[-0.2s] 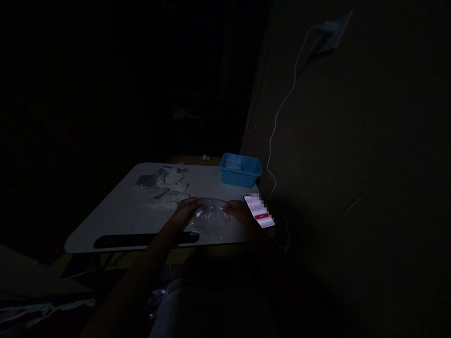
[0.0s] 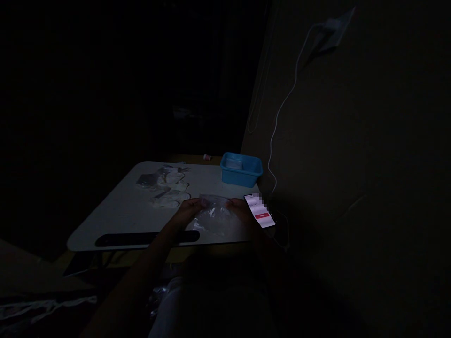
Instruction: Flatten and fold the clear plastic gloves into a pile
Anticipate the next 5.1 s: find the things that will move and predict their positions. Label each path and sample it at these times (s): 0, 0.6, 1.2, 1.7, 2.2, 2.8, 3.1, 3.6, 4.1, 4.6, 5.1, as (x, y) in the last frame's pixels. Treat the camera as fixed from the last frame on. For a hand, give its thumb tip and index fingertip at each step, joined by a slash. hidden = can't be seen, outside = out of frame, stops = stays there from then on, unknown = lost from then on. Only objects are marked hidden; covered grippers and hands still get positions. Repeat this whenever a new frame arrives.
left hand: (207, 205)/(207, 204) (208, 207)/(207, 208) (208, 208)/(209, 209) (208, 208)/(206, 212) (205, 208)/(208, 209) (200, 209)/(205, 206) (203, 215)/(207, 209) (198, 211)/(203, 205) (198, 209)/(207, 207) (201, 209)/(207, 206) (206, 219)/(206, 207)
right hand: (227, 203)/(225, 207) (226, 206)/(225, 207) (228, 204)/(227, 209) (227, 208)/(226, 210) (230, 210)/(227, 210) (235, 210)/(227, 204) (237, 208)/(229, 203) (232, 212)/(224, 204) stops

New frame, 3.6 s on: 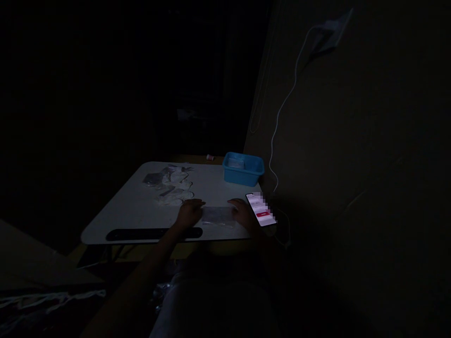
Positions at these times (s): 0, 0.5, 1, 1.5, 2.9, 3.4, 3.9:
left hand: (201, 209)/(205, 204) (201, 207)/(209, 205) (204, 207)/(210, 205) (208, 217)/(208, 205) stops
right hand: (233, 210)/(226, 202) (234, 211)/(224, 202) (234, 211)/(224, 203) (235, 211)/(226, 202) (230, 216)/(236, 206) (209, 219)/(213, 207) (231, 215)/(236, 206)

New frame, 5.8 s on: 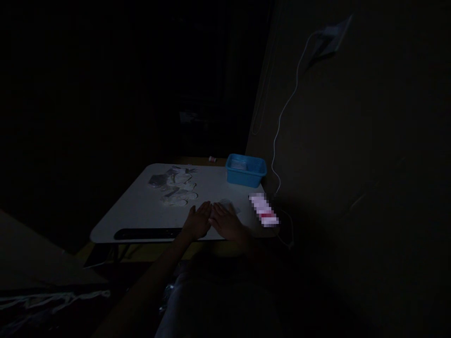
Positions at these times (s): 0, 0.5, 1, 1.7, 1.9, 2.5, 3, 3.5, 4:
right hand: (209, 220)/(209, 208) (228, 213)/(229, 204) (228, 214)/(229, 204) (233, 212)/(233, 205) (224, 215)/(223, 205) (212, 218)/(213, 206) (228, 212)/(229, 202) (211, 218)/(211, 206) (226, 210)/(227, 201)

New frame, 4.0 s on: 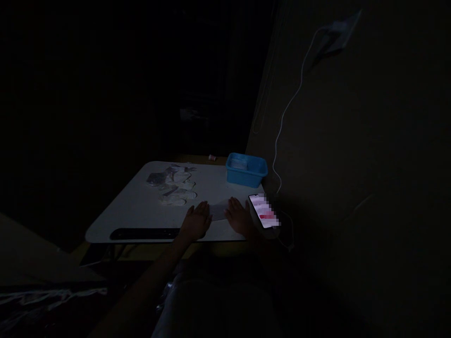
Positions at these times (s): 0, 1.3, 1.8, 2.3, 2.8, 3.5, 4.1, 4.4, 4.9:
right hand: (225, 211)/(227, 201) (229, 209)/(232, 200) (235, 211)/(233, 205) (228, 216)/(225, 207) (211, 218)/(211, 207) (226, 212)/(227, 201) (221, 211)/(220, 202) (227, 206)/(230, 198) (215, 220)/(215, 208)

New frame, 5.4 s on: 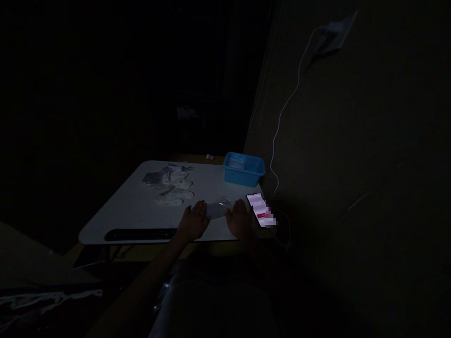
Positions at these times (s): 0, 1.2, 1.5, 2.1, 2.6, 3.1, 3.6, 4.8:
clear plastic glove: (218, 207) (217, 207) (217, 209) (220, 217) (219, 225) (223, 224) (223, 222) (224, 218)
left hand: (209, 216)/(206, 205) (207, 216)/(205, 202) (202, 209)/(203, 203) (212, 231)/(214, 216) (211, 244)/(215, 238) (210, 234)/(219, 226) (215, 227)/(217, 228) (217, 222)/(215, 209)
right hand: (228, 209)/(235, 200) (231, 208)/(231, 200) (231, 208)/(230, 202) (230, 212)/(226, 203) (231, 245)/(224, 229) (234, 229)/(225, 229) (233, 226)/(228, 225) (234, 223)/(231, 210)

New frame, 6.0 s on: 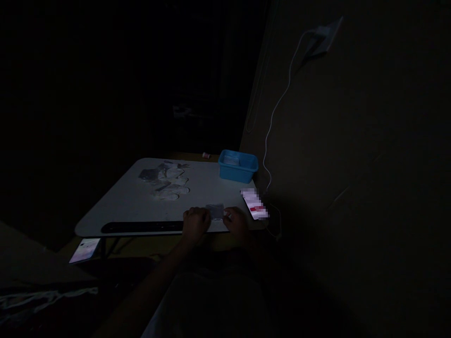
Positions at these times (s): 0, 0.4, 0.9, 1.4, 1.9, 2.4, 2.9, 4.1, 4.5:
clear plastic glove: (216, 212) (216, 211) (216, 211) (214, 212) (218, 211) (217, 212) (216, 212) (216, 213) (211, 220)
left hand: (208, 215)/(208, 215) (209, 215)/(210, 212) (209, 215)/(210, 213) (208, 216)/(208, 214) (216, 215)/(219, 203) (223, 219)/(222, 209) (211, 216)/(216, 205) (210, 216)/(214, 206) (200, 205)/(207, 204)
right hand: (225, 217)/(223, 211) (225, 221)/(220, 214) (226, 223)/(220, 222) (213, 220)/(217, 205) (209, 227)/(218, 206) (211, 226)/(217, 206) (207, 228)/(219, 207) (213, 237)/(215, 215) (215, 235)/(213, 224)

